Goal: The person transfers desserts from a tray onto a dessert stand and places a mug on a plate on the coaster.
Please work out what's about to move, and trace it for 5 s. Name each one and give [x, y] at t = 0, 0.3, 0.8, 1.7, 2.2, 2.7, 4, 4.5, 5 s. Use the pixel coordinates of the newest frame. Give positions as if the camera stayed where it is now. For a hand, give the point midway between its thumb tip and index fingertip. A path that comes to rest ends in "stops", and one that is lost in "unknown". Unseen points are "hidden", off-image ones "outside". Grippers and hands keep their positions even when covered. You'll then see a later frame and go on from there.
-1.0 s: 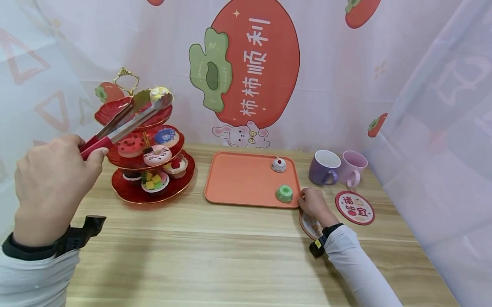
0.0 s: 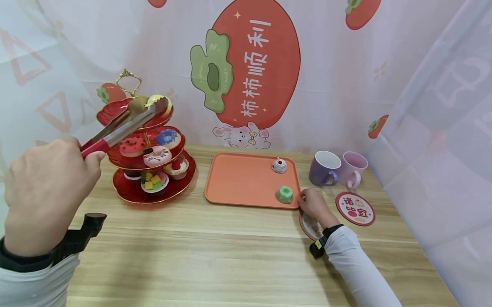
metal tongs with red handle: [121, 128] [123, 131] [120, 129] [130, 126] [143, 134] [148, 136] [190, 160] [200, 171] [209, 180]
left hand: [82, 161] [84, 166] [77, 163] [91, 162] [106, 163] [111, 166] [158, 181] [168, 190] [177, 197]

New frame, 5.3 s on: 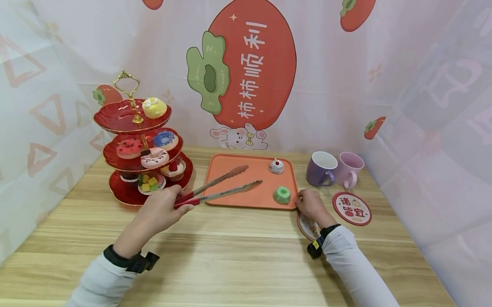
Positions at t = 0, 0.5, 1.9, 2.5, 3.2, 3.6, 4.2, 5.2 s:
metal tongs with red handle: [215, 189] [223, 195] [247, 200] [249, 200] [249, 200] [247, 197] [235, 185] [216, 177]
green toy cake: [281, 195] [281, 195] [281, 195] [283, 194] [283, 194] [281, 189] [270, 174] [256, 162]
left hand: [183, 204] [192, 210] [216, 214] [220, 213] [221, 212] [218, 209] [207, 203] [186, 195]

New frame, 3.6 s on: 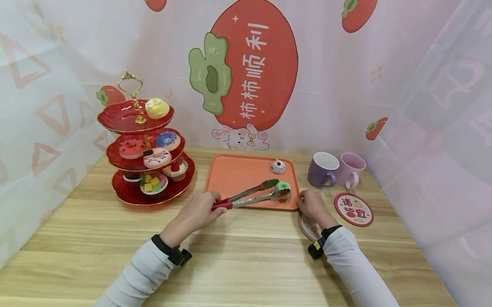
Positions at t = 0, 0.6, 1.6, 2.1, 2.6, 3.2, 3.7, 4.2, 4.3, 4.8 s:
metal tongs with red handle: [248, 197] [237, 185] [218, 177] [205, 173] [195, 172] [187, 170] [175, 169] [158, 165] [156, 164] [138, 160]
green toy cake: [282, 189] [271, 174] [257, 163] [246, 157] [239, 152] [232, 149] [221, 144] [210, 139] [208, 138] [191, 132]
left hand: [220, 209] [209, 202] [188, 194] [173, 192] [163, 191] [154, 191] [140, 191] [125, 190] [122, 191] [101, 190]

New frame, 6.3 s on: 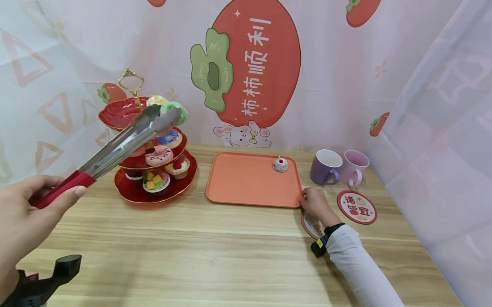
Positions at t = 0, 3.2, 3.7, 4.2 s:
metal tongs with red handle: [112, 153] hidden [84, 150] [103, 152]
green toy cake: [175, 113] [124, 117] stops

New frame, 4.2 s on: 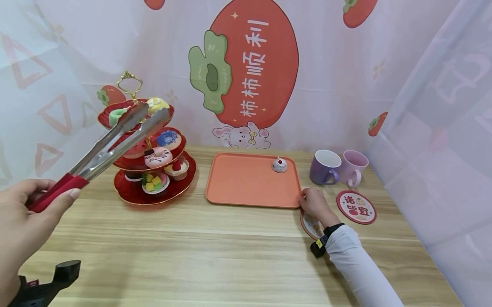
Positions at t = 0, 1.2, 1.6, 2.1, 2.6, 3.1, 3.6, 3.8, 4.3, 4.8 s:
metal tongs with red handle: [101, 153] [153, 167] [164, 169] [184, 176] [208, 179] [227, 178] [235, 179] [238, 178] [247, 177] [253, 176]
left hand: [58, 190] [118, 194] [131, 196] [154, 198] [179, 198] [197, 196] [206, 195] [211, 195] [220, 193] [229, 191]

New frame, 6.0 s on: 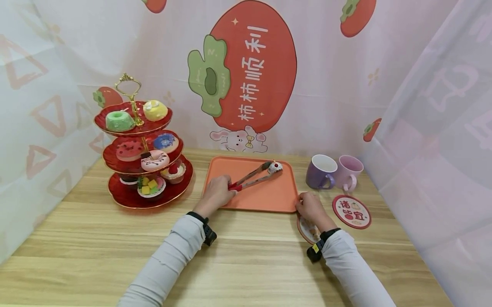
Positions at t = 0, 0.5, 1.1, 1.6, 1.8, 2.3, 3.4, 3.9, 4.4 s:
metal tongs with red handle: [252, 178] [252, 178] [241, 182] [230, 186] [224, 189] [210, 187] [174, 170] [154, 161] [128, 148]
white toy cake with cherry: [275, 168] [275, 167] [269, 170] [260, 173] [256, 174] [246, 170] [217, 145] [203, 131] [179, 111]
left hand: [230, 192] [228, 192] [217, 197] [202, 203] [195, 205] [179, 206] [137, 192] [117, 185] [84, 178]

